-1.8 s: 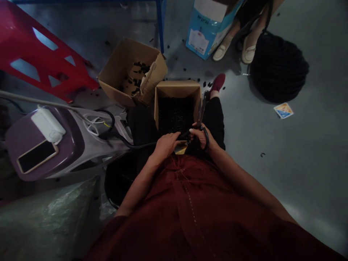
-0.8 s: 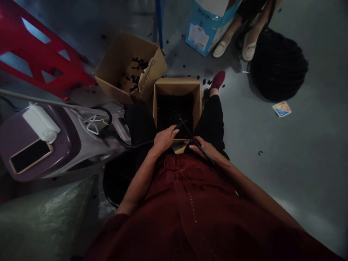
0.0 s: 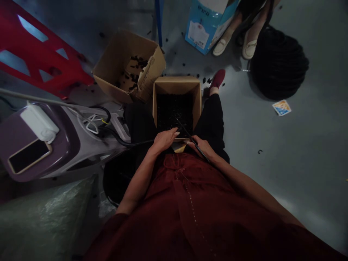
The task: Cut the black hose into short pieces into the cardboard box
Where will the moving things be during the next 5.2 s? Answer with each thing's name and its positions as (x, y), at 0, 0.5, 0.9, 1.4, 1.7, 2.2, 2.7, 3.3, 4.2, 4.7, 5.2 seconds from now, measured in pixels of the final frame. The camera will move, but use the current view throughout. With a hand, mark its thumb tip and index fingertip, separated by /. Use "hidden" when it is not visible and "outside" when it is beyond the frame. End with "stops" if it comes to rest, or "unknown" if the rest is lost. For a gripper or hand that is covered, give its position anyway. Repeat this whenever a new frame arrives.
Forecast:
left hand: (178, 133)/(177, 129) (177, 134)/(177, 130) (175, 135)/(174, 128) (173, 133)/(176, 126) (173, 129)/(175, 121) (175, 131)/(176, 125) (173, 135)/(173, 125) (175, 131)/(176, 126) (176, 134)/(178, 128) stops
right hand: (187, 142)/(188, 142) (187, 142)/(189, 143) (187, 138)/(189, 142) (189, 137)/(187, 139) (189, 143)/(186, 139) (184, 144)/(181, 136) (187, 145)/(183, 137) (184, 145)/(182, 137) (184, 144)/(185, 136) (185, 144)/(185, 138) (185, 142)/(186, 142)

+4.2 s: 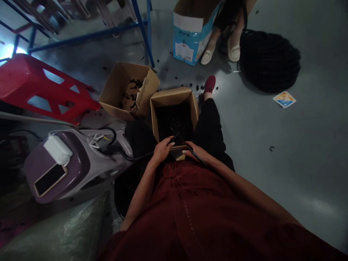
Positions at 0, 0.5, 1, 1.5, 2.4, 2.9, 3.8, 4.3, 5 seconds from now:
right hand: (182, 152)/(182, 143) (183, 151)/(183, 146) (183, 149)/(185, 149) (185, 151)/(187, 150) (185, 149)/(186, 148) (185, 152)/(185, 150) stops

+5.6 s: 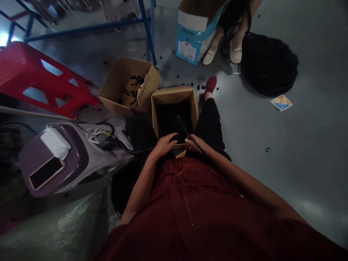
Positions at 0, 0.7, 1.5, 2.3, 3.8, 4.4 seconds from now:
large dark scissors: (189, 136) (193, 130) (190, 142) stops
left hand: (176, 142)/(178, 133) (176, 144)/(176, 138) (170, 134)/(173, 132) (173, 138)/(175, 141) (173, 140)/(174, 136) (170, 134)/(171, 132)
right hand: (185, 140)/(186, 141) (183, 133)/(187, 129) (186, 150)/(186, 142) (185, 145)/(185, 145) (186, 146)/(189, 147) (187, 148)/(188, 146)

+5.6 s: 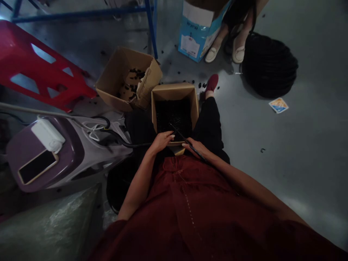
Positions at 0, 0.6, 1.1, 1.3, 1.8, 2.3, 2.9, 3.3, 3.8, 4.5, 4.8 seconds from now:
large dark scissors: (187, 141) (187, 142) (191, 134) (191, 132) (212, 126) (225, 116) (215, 116) (201, 117) (196, 121) (194, 138) (191, 139)
long black hose: (140, 146) (140, 145) (142, 146) (145, 148) (160, 141) (163, 155) (144, 165) (145, 160) (143, 159) (137, 167) (137, 169)
left hand: (174, 136)/(176, 135) (173, 137)/(175, 134) (178, 142)/(180, 136) (184, 147)/(183, 132) (156, 143)/(158, 136) (162, 159)/(163, 157) (180, 148)/(181, 142) (185, 142)/(187, 136) (182, 139)/(184, 135) (174, 133)/(176, 128) (170, 132)/(172, 128)
right hand: (183, 144)/(185, 146) (184, 145)/(187, 147) (185, 140)/(187, 139) (185, 142)/(187, 137) (201, 135)/(205, 128) (213, 121)/(218, 118) (202, 124)/(206, 118) (192, 126)/(194, 120) (188, 128)/(191, 123) (189, 144)/(188, 140) (187, 147)/(186, 142)

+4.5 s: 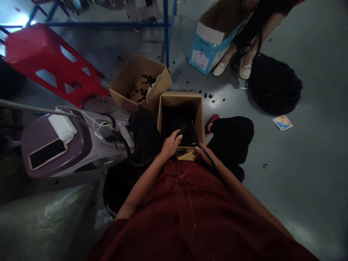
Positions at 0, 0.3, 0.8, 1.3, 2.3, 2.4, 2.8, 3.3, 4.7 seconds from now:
large dark scissors: (198, 143) (195, 144) (192, 145) (192, 146) (189, 140) (190, 140) (190, 145) (187, 147) (187, 145)
left hand: (180, 136)/(181, 132) (176, 135)/(178, 131) (180, 138)/(182, 133) (180, 138)/(183, 134) (175, 139)/(177, 136) (175, 140)/(175, 134) (174, 136)/(175, 135) (177, 139)/(178, 139) (177, 139)/(178, 142)
right hand: (193, 148)/(192, 145) (191, 151)/(189, 146) (186, 151)/(188, 143) (185, 149)/(187, 142) (185, 144)/(187, 145) (186, 142)/(187, 143) (184, 149)/(186, 144) (182, 152)/(184, 146) (184, 148)/(185, 147)

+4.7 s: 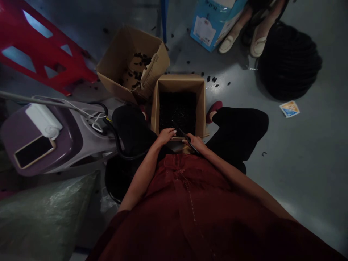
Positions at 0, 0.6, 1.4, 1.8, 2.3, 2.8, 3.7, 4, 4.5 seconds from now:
large dark scissors: (186, 138) (189, 128) (196, 122) (193, 135) (192, 136) (191, 136) (191, 134) (193, 136) (189, 138)
long black hose: (134, 157) (137, 156) (138, 152) (135, 153) (135, 152) stops
left hand: (176, 132)/(177, 134) (181, 139)/(178, 126) (179, 135)/(179, 128) (172, 125)/(174, 121) (176, 128)/(179, 125) (178, 130)/(180, 128) (176, 131)/(177, 127) (175, 129)/(175, 127) (176, 131)/(178, 126)
right hand: (184, 141)/(185, 139) (181, 135)/(184, 130) (187, 124)/(190, 122) (186, 143)/(189, 137) (186, 140)/(187, 135) (188, 141)/(189, 141) (188, 137)/(187, 139) (188, 140)/(188, 139) (184, 142)/(185, 137)

